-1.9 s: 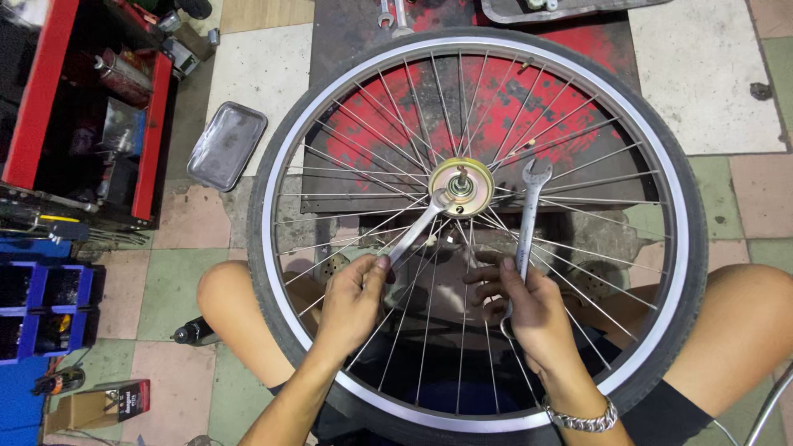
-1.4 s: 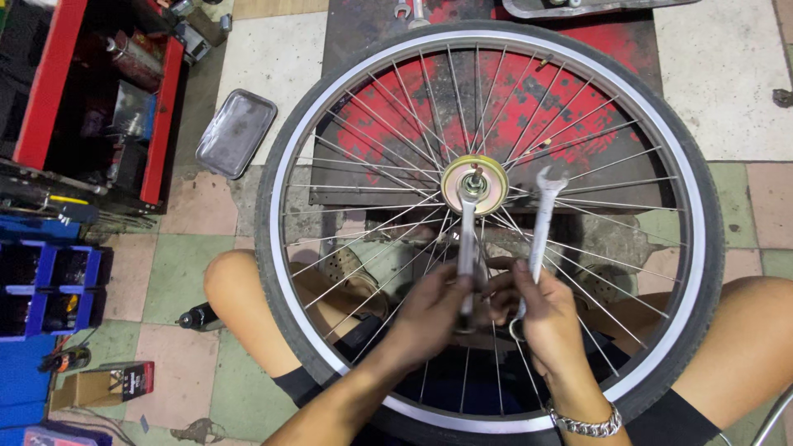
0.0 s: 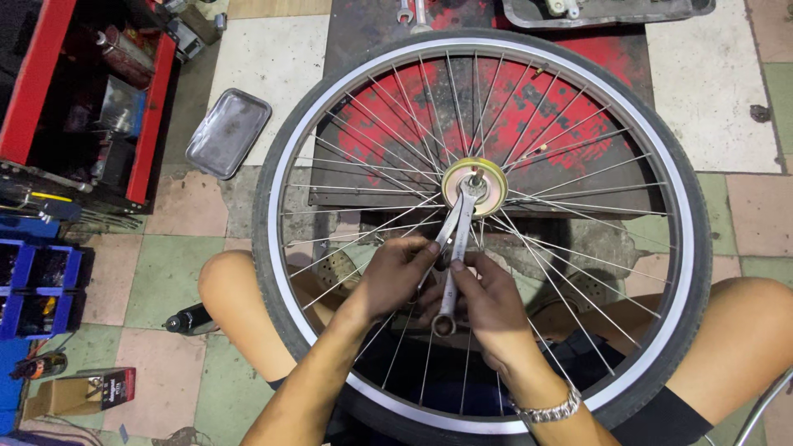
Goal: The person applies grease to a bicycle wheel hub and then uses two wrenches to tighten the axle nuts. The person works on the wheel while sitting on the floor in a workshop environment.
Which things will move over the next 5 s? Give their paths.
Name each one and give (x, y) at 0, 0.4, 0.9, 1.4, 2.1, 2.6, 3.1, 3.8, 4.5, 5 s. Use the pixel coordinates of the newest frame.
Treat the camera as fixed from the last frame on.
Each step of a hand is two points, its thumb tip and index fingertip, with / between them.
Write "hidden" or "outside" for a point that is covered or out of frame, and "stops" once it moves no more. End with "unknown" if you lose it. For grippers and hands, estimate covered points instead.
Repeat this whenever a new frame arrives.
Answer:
shorter silver combination wrench: (444, 235) (443, 232) (422, 210) (432, 214) (440, 204) (447, 200) (447, 200) (435, 205) (423, 210) (423, 210)
longer silver combination wrench: (457, 256) (513, 254) (558, 164) (581, 232) (559, 254) (551, 256) (548, 259) (506, 72) (442, 18) (442, 18)
left hand: (436, 245)/(436, 257) (433, 248)/(434, 264) (407, 210)/(395, 219) (443, 218)/(432, 181) (469, 211)/(455, 182) (476, 212)/(472, 151) (482, 216)/(471, 160) (448, 207)/(439, 187) (231, 203)/(230, 202) (246, 162)/(235, 149)
right hand: (458, 268)/(444, 265) (517, 267)/(507, 276) (569, 168)/(591, 162) (600, 256)/(594, 268) (574, 273)/(561, 289) (564, 278)/(550, 289) (563, 280)/(553, 288) (517, 87)/(523, 77) (361, 43)/(353, 28) (295, 151)/(307, 132)

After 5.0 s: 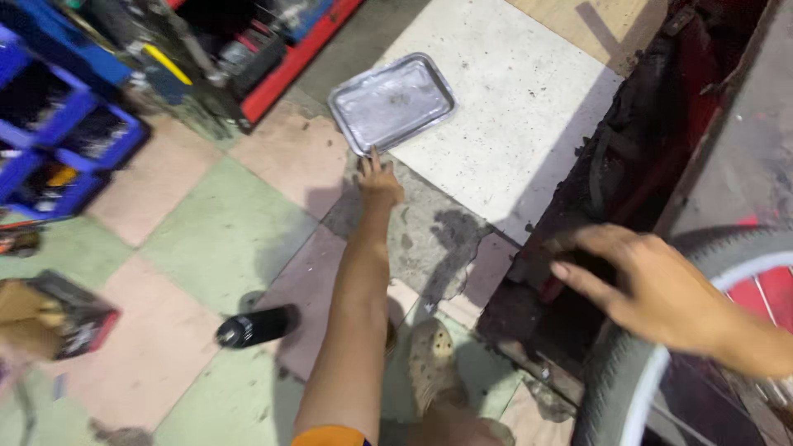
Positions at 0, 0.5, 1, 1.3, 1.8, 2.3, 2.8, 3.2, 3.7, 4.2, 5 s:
empty rectangular metal tray: (392, 103) (369, 179) (411, 145) (706, 184) outside outside stops
left hand: (400, 169)/(394, 145) (400, 223)/(397, 221) (401, 237)/(402, 220) (555, 290)/(588, 273) (688, 413)/(753, 392) outside outside outside outside outside outside
right hand: (559, 277)/(569, 245) (607, 341)/(607, 299) outside outside outside outside outside outside outside outside outside

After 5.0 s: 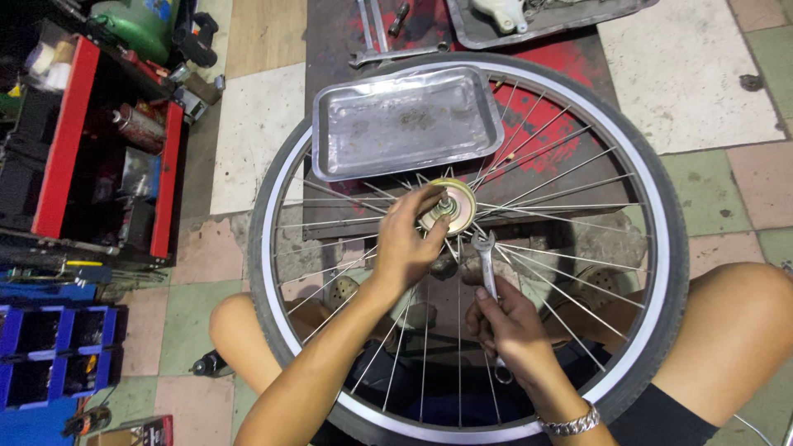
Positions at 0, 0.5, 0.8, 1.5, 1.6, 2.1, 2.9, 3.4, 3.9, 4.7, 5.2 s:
left hand: (444, 215)/(436, 185) (455, 191)/(451, 177) (451, 208)/(446, 181) (459, 206)/(451, 181) (461, 199)/(447, 186) (464, 201)/(441, 187) (462, 194)/(440, 190) (461, 209)/(440, 183) (448, 214)/(440, 179) (450, 209)/(435, 203) (445, 212)/(433, 192)

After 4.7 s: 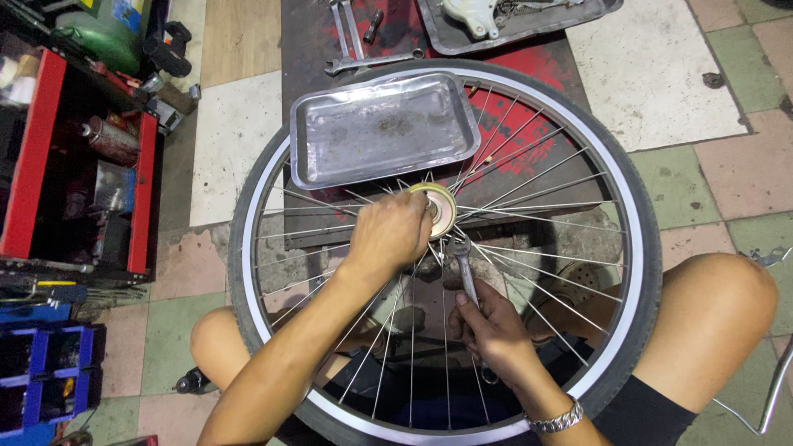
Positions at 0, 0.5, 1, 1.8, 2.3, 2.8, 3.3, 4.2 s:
shorter silver combination wrench: (473, 307) (475, 306) (475, 307) (475, 307) (669, 192) (550, 84) hidden hidden
left hand: (430, 212)/(415, 207) (426, 216)/(413, 196) (437, 206)/(419, 197) (447, 197)/(424, 184) (435, 209)/(419, 195) (428, 217)/(423, 189) (427, 226)/(410, 188) (413, 231)/(401, 199)
right hand: (458, 296)/(446, 290) (460, 293)/(452, 295) (460, 296)/(449, 291) (458, 295)/(448, 292) (668, 192)/(673, 173) (557, 87)/(547, 76) (425, 235)/(428, 178) (425, 237)/(435, 178)

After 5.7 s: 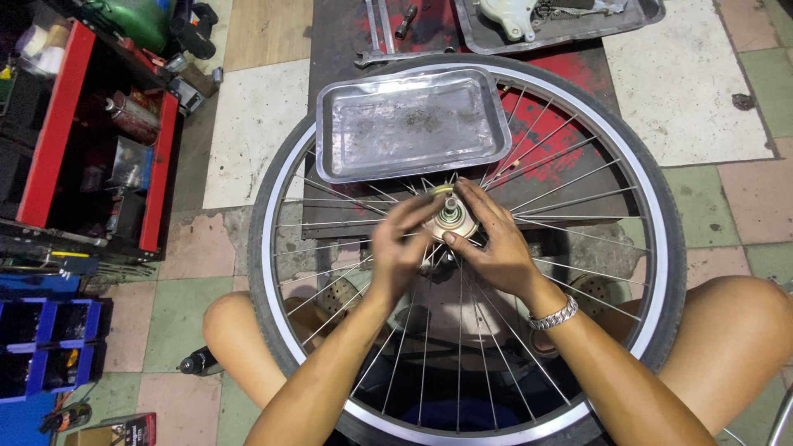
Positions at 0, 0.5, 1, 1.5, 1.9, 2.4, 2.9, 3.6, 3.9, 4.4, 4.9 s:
left hand: (433, 224)/(419, 189) (416, 216)/(414, 202) (436, 222)/(428, 191) (447, 206)/(448, 187) (452, 208)/(443, 190) (454, 205)/(444, 188) (444, 201)/(453, 188) (454, 202)/(447, 178) (456, 196)/(436, 195) (440, 199)/(451, 184) (459, 193)/(441, 184)
right hand: (446, 238)/(462, 182) (445, 240)/(461, 183) (446, 241)/(461, 184) (449, 215)/(448, 198) (450, 214)/(449, 199) (453, 211)/(452, 196) (449, 213)/(451, 203) (445, 206)/(448, 193) (447, 205)/(450, 193) (444, 207)/(449, 194) (447, 199)/(450, 187)

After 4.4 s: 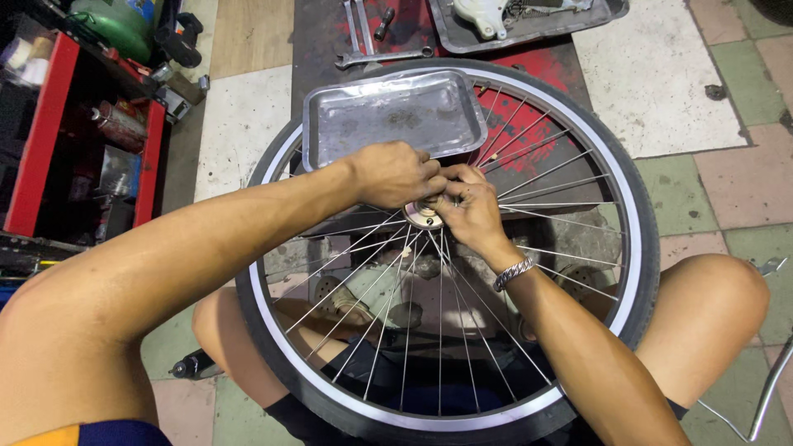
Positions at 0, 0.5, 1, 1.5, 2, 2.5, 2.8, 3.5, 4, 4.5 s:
shorter silver combination wrench: hidden hidden hidden hidden (529, 73) (529, 73) (619, 106) (437, 281) (401, 258) (403, 259)
longer silver combination wrench: (383, 57) (383, 57) (383, 57) (392, 56) (385, 41) (288, 150) (304, 213) (339, 268) (329, 262) (351, 211)
left hand: (422, 194)/(432, 179) (439, 187)/(422, 179) (438, 133)/(413, 131) (397, 65)/(395, 51) (391, 37)/(399, 18) (314, 156)/(311, 150) (303, 203)/(298, 196) (312, 284)/(317, 273) (298, 281)/(308, 265) (301, 206)/(315, 211)
right hand: (426, 201)/(431, 188) (428, 193)/(431, 182) (469, 175)/(475, 161) (604, 172)/(613, 156) (560, 93)/(560, 87) (573, 128)/(576, 96) (632, 117)/(629, 130) (445, 307)/(434, 318) (396, 272)/(381, 277) (399, 269)/(386, 276)

